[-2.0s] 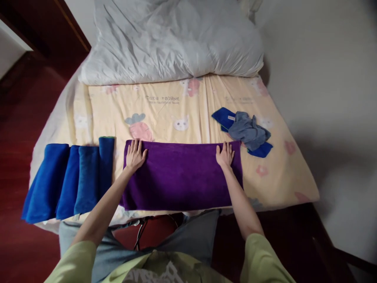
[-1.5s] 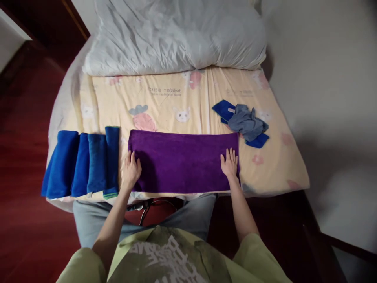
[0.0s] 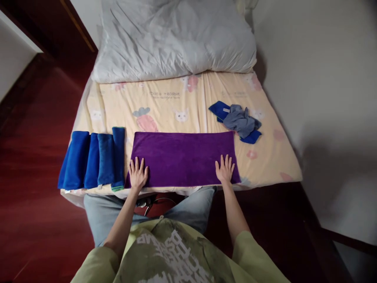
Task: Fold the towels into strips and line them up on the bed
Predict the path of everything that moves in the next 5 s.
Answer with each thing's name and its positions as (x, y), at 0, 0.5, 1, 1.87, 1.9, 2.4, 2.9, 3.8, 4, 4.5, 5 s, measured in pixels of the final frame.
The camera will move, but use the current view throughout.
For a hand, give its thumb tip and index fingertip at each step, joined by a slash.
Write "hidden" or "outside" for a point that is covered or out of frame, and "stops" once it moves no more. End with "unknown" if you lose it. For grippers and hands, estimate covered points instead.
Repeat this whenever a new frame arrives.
left hand: (147, 167)/(144, 158) (140, 131)/(139, 129) (137, 129)/(137, 129) (149, 132)/(142, 126) (149, 132)/(142, 126) (146, 174)/(139, 165) (146, 180)/(138, 171) (151, 188)/(143, 177) (154, 190)/(149, 179) stops
right hand: (216, 162)/(221, 155) (228, 134)/(228, 130) (230, 129)/(230, 129) (219, 132)/(224, 128) (219, 131)/(225, 128) (229, 171)/(234, 163) (240, 170)/(238, 173) (209, 180)/(209, 177) (184, 186)/(184, 185) (184, 182)/(186, 182) (185, 175)/(186, 183)

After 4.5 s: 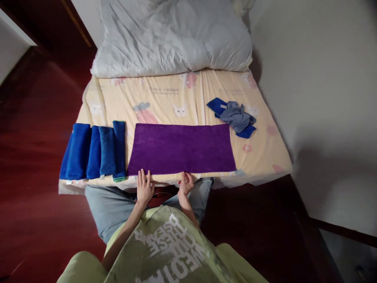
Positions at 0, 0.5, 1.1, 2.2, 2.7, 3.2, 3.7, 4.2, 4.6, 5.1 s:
purple towel: (182, 149) (182, 149) hidden (182, 149) (182, 150) (180, 145) (186, 107) (187, 111) (182, 112) (176, 120)
left hand: (153, 182)/(149, 171) (153, 183)/(149, 171) (166, 148)/(168, 149) (183, 125)/(185, 124) (184, 124)/(186, 125) (177, 102)/(176, 102) (134, 72)/(131, 61) (123, 72)/(122, 63) (120, 76)/(118, 66) (114, 84)/(111, 80)

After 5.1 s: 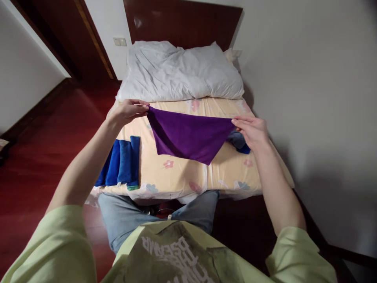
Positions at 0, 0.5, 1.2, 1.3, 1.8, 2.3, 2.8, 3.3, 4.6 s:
purple towel: (188, 135) (184, 112) (179, 162) (179, 163) (179, 165) (179, 166) (179, 166) (180, 164) (179, 161)
left hand: (149, 109)/(147, 106) (143, 95)/(141, 91) (156, 182)/(155, 181) (154, 183)/(154, 184) (155, 183)/(154, 180) (159, 148)/(157, 146) (160, 140)/(160, 140) stops
right hand: (230, 120)/(233, 118) (225, 110)/(229, 105) (205, 181)/(206, 183) (206, 181)/(207, 184) (203, 159)/(202, 159) (200, 146)/(199, 146) (197, 144)/(197, 145) (200, 143)/(200, 144) (200, 141)/(200, 142)

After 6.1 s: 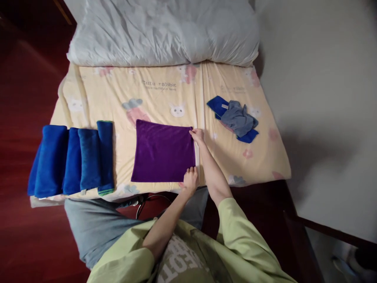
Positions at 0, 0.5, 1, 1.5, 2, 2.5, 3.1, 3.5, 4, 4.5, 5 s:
left hand: (194, 176)/(195, 172) (194, 178)/(196, 168) (196, 180)/(199, 172) (198, 182)/(201, 176) (158, 172)/(155, 160) (147, 184)/(143, 170) (146, 184)/(143, 171) (145, 184)/(143, 171) (138, 185)/(146, 173) (133, 187)/(142, 177) (132, 183)/(141, 176)
right hand: (189, 131)/(190, 132) (190, 131)/(190, 132) (191, 131)/(191, 131) (194, 129)/(194, 130) (177, 155)/(177, 145) (185, 148)/(189, 139) (191, 127)/(189, 128) (177, 142)/(178, 134) (185, 186)/(181, 175) (194, 185)/(187, 178) (192, 185)/(185, 178)

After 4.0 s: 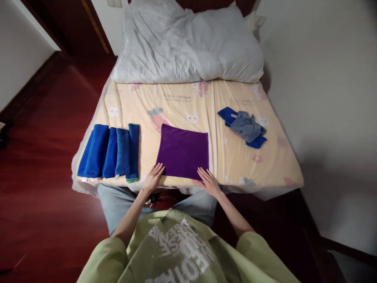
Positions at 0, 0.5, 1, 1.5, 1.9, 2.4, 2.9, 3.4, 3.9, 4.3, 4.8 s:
purple towel: (183, 153) (183, 154) (183, 154) (182, 161) (181, 162) (181, 158) (182, 154) stops
left hand: (159, 176)/(165, 167) (154, 177)/(162, 170) (154, 174)/(161, 169) (152, 182)/(159, 179) (152, 179)/(158, 177) (153, 173)/(156, 171) (155, 166)/(156, 165) (155, 162)/(156, 162) stops
right hand: (199, 181)/(196, 170) (207, 180)/(201, 174) (206, 180)/(199, 174) (208, 187)/(202, 182) (209, 187)/(201, 183) (209, 183)/(206, 178) (210, 173)/(208, 171) (210, 170)/(208, 172) (210, 170)/(208, 171) (209, 170)/(208, 171) (208, 169)/(210, 168)

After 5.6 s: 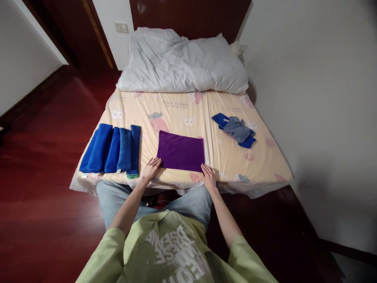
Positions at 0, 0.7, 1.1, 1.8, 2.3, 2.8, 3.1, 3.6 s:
purple towel: (181, 152) (179, 158) (178, 160) (178, 155) stops
left hand: (159, 167)/(162, 161) (152, 174)/(159, 169) (149, 177)/(157, 170) (153, 161)/(154, 161) (153, 158)/(154, 158) (154, 159)/(154, 159) (154, 160)/(154, 156) (157, 170)/(161, 160)
right hand: (203, 172)/(199, 165) (206, 179)/(198, 174) (205, 182)/(198, 175) (204, 166)/(203, 166) (204, 163)/(203, 163) (203, 163)/(203, 163) (203, 163)/(205, 162) (198, 172)/(196, 163)

